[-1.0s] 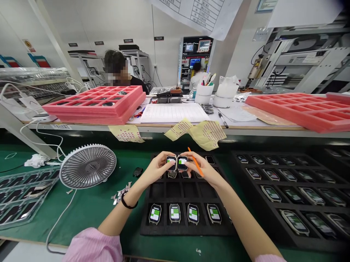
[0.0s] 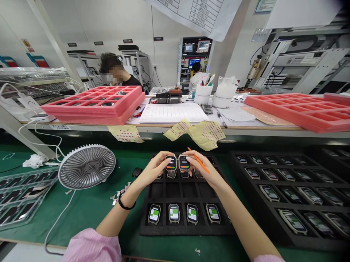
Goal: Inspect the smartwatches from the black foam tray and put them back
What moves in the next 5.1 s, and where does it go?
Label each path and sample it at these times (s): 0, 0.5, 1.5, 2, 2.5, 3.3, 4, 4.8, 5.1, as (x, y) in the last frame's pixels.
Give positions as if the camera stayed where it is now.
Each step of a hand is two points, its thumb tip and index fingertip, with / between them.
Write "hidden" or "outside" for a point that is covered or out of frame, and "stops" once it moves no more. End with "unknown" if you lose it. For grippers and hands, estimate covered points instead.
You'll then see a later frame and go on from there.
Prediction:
left hand: (171, 158)/(175, 156) (174, 165)/(173, 155) (175, 165)/(175, 155) (173, 158)/(174, 160) (174, 160)/(175, 158) (174, 159)/(176, 156) (174, 160)/(176, 156) (176, 165)/(175, 153) (173, 159)/(175, 156)
right hand: (188, 158)/(183, 156) (185, 162)/(182, 154) (184, 164)/(182, 153) (185, 159)/(183, 155) (184, 160)/(183, 157) (183, 161)/(185, 157) (185, 160)/(183, 155) (184, 166)/(181, 153) (185, 160)/(182, 156)

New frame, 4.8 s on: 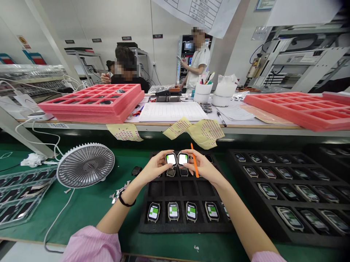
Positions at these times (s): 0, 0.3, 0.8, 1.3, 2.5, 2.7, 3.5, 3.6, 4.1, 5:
silver square smartwatch: (171, 159) (170, 161) (170, 162) (169, 160) (167, 158) (169, 159) (175, 166) (174, 168) (173, 170) (175, 172)
silver square smartwatch: (183, 159) (185, 161) (185, 163) (187, 161) (186, 162) (185, 162) (182, 168) (181, 169) stops
orange plastic stick: (195, 160) (196, 160) (195, 160) (195, 160) (195, 160) (196, 159) (194, 165) (192, 166) (196, 170) (195, 172)
left hand: (175, 164)/(174, 152) (172, 158)/(174, 155) (174, 160)/(175, 157) (175, 162)/(174, 156) (173, 160)/(172, 152) (175, 169)/(174, 152) (178, 173)/(179, 159) (177, 174)/(180, 161) (182, 176)/(182, 161) (182, 178)/(183, 163)
right hand: (183, 165)/(181, 152) (185, 158)/(182, 154) (182, 162)/(182, 157) (182, 165)/(183, 157) (183, 162)/(182, 157) (183, 158)/(181, 156) (181, 160)/(176, 158) (179, 164)/(175, 158) (181, 172)/(173, 162) (179, 173)/(173, 161)

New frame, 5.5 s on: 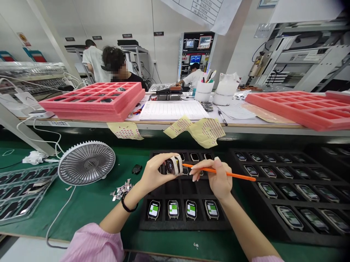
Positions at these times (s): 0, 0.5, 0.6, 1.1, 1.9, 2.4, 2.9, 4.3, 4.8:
silver square smartwatch: (172, 166) (172, 166) (172, 166) (174, 169) (174, 166) (176, 162) (168, 157) (156, 188) (156, 188)
silver square smartwatch: (179, 164) (180, 164) (180, 164) (182, 167) (181, 162) (183, 162) hidden (173, 188) (173, 188)
silver square smartwatch: (154, 209) (154, 209) (154, 209) (154, 209) (154, 209) (154, 209) (154, 209) (156, 216) (156, 215)
orange plastic stick: (219, 172) (218, 174) (218, 174) (218, 177) (195, 167) (198, 164) hidden (229, 183) (226, 184)
left hand: (180, 173)/(178, 157) (180, 173)/(178, 157) (180, 173)/(178, 157) (182, 174)/(182, 159) (179, 171)/(180, 157) (180, 170)/(177, 155) (172, 164)/(169, 151) (162, 217)/(162, 202) (161, 216)/(161, 205)
right hand: (217, 158)/(194, 171) (214, 159)/(192, 170) (214, 159)/(192, 169) (211, 162)/(189, 173) (177, 168)/(190, 166) (184, 159)/(193, 164) unknown

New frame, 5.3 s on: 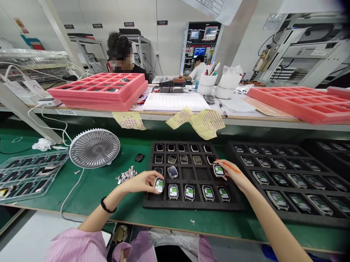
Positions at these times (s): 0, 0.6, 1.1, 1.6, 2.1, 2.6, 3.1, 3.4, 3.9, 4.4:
silver square smartwatch: (159, 185) (177, 161) (173, 159) stops
silver square smartwatch: (218, 170) (192, 154) (187, 160) (186, 162) stops
orange plastic stick: (228, 166) (200, 154) (195, 159) stops
left hand: (161, 192)/(165, 179) (180, 169)/(178, 157) (174, 160)/(174, 156) (175, 161)/(176, 158) (174, 160)/(174, 157) (172, 159)/(174, 157) (172, 159)/(174, 156) (175, 163)/(173, 155) (172, 160)/(173, 155) (171, 157)/(174, 157)
right hand: (218, 162)/(213, 164) (190, 161)/(189, 150) (187, 164)/(186, 155) (189, 159)/(185, 158) (188, 162)/(184, 157) (188, 161)/(185, 157) (189, 160)/(185, 157) (189, 161)/(185, 156) (186, 165)/(185, 156) (190, 160)/(186, 158)

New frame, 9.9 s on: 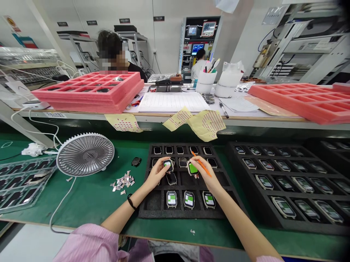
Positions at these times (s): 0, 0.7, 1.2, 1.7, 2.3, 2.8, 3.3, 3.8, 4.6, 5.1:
silver square smartwatch: (167, 164) (179, 157) (177, 159) (176, 160) (174, 157) (174, 157) (176, 160) (177, 160) (178, 157) (180, 158)
silver square smartwatch: (192, 167) (185, 160) (185, 157) (184, 159) (182, 156) (182, 156) (185, 158) (185, 157) (185, 153) (189, 158)
orange plastic stick: (201, 164) (195, 154) (200, 157) (200, 159) (217, 153) (225, 171) (229, 174) (224, 174) (200, 157) (206, 159)
left hand: (170, 165)/(170, 159) (179, 161)/(187, 149) (182, 163)/(187, 149) (183, 165)/(187, 151) (179, 163)/(184, 148) (178, 162)/(182, 148) (180, 164)/(185, 150) (180, 164)/(186, 149) (183, 164)/(184, 146) (188, 168)/(185, 148)
right hand: (191, 162)/(191, 163) (184, 153)/(179, 146) (185, 159)/(176, 149) (183, 162)/(176, 147) (215, 147)/(196, 144) (220, 157)/(199, 165) (222, 160)/(201, 169) (212, 160)/(196, 170) (181, 159)/(195, 160) (190, 154)/(200, 160)

